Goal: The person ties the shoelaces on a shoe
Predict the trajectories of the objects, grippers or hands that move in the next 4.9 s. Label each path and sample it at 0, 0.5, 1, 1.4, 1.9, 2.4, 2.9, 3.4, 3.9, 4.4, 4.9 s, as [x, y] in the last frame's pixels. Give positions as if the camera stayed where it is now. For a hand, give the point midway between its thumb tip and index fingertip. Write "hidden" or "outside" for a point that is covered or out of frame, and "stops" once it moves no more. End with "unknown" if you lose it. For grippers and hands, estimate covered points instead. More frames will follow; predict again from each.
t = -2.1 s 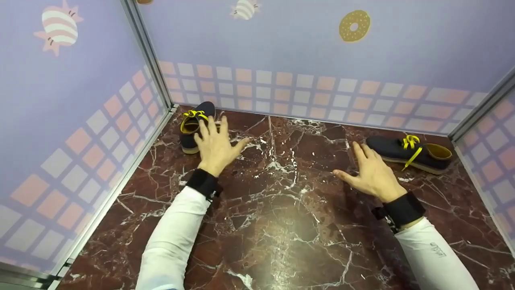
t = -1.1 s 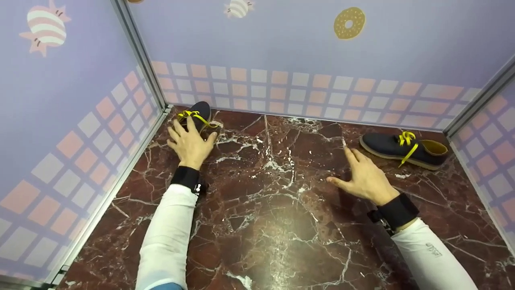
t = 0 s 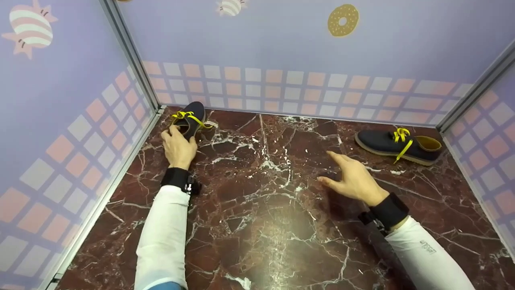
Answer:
dark shoe with yellow laces: [186, 124] [189, 124] [193, 126] [195, 126] [199, 129] [204, 131] [213, 134] [220, 137] [229, 140] [243, 145] [256, 149]
left hand: [183, 129] [185, 129] [186, 128] [187, 126] [193, 130] [202, 133] [210, 135] [219, 138] [229, 141] [244, 147] [254, 151]
right hand: [321, 161] [320, 161] [314, 161] [311, 160] [307, 161] [303, 162] [299, 162] [298, 162] [295, 162] [294, 159] [292, 157]

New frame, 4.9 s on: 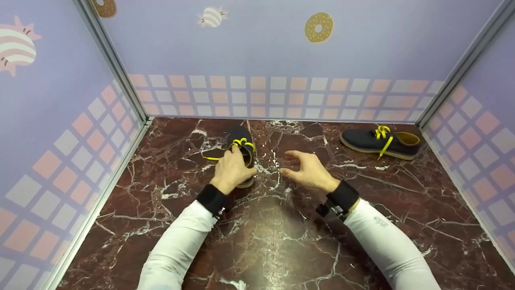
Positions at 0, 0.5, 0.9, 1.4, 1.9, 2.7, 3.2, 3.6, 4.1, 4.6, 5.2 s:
dark shoe with yellow laces: [243, 153] [254, 156] [263, 160] [270, 164] [276, 169] [281, 178] stops
left hand: [243, 156] [254, 158] [263, 164] [271, 167] [275, 174] [281, 183] [270, 170] [269, 166] [270, 164] [270, 154] [275, 146]
right hand: [279, 159] [272, 163] [270, 165] [275, 169] [280, 172] [287, 172] [291, 171] [288, 169] [287, 169] [291, 155] [293, 144]

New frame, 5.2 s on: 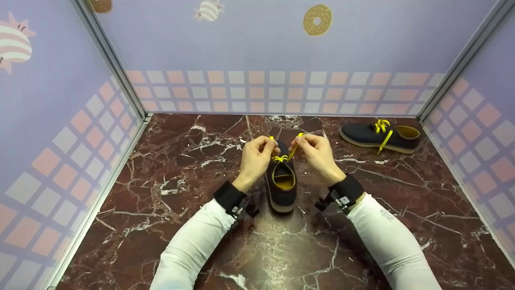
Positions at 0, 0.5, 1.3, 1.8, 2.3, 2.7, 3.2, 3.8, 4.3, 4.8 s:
left hand: [273, 141] [276, 139] [284, 143] [283, 150] [282, 148] stops
right hand: [291, 139] [292, 136] [282, 136] [273, 134] [280, 136] [289, 143] [291, 151] [286, 154] stops

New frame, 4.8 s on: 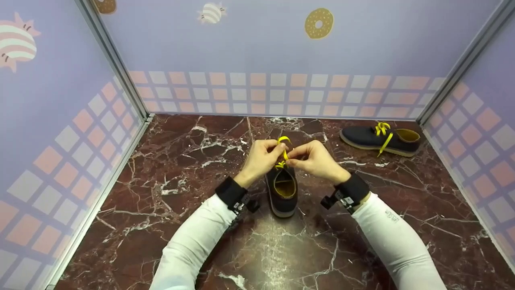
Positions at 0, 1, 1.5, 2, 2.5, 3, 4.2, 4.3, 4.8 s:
left hand: [282, 146] [282, 147] [284, 151] [285, 151] [282, 147] [275, 136] [257, 133] [255, 133] [251, 139]
right hand: [284, 158] [287, 158] [285, 165] [290, 165] [284, 150] [298, 126] [304, 130] [305, 131] [312, 133]

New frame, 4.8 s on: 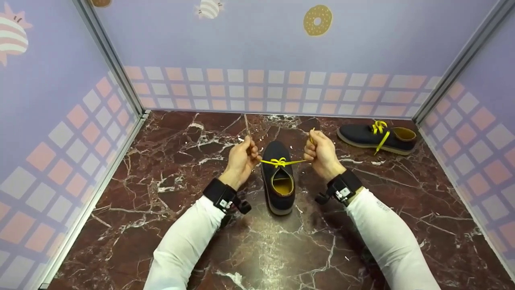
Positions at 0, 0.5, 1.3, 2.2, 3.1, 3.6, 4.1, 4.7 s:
left hand: [248, 137] [244, 144] [272, 157] [267, 170] [273, 162] [277, 155] stops
right hand: [309, 131] [304, 142] [290, 154] [290, 166] stops

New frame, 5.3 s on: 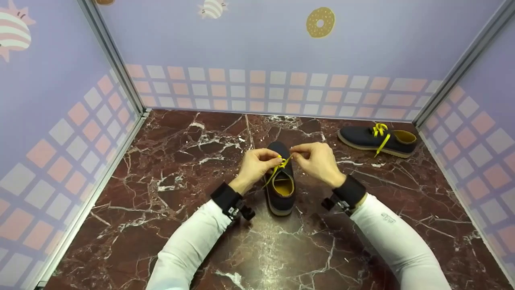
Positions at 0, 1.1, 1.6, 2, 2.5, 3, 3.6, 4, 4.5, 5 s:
left hand: [278, 156] [277, 157] [280, 156] [279, 156] [270, 150] [269, 157] [268, 155] [270, 159] [283, 164] [288, 155]
right hand: [288, 149] [262, 146] [269, 145] [278, 154] stops

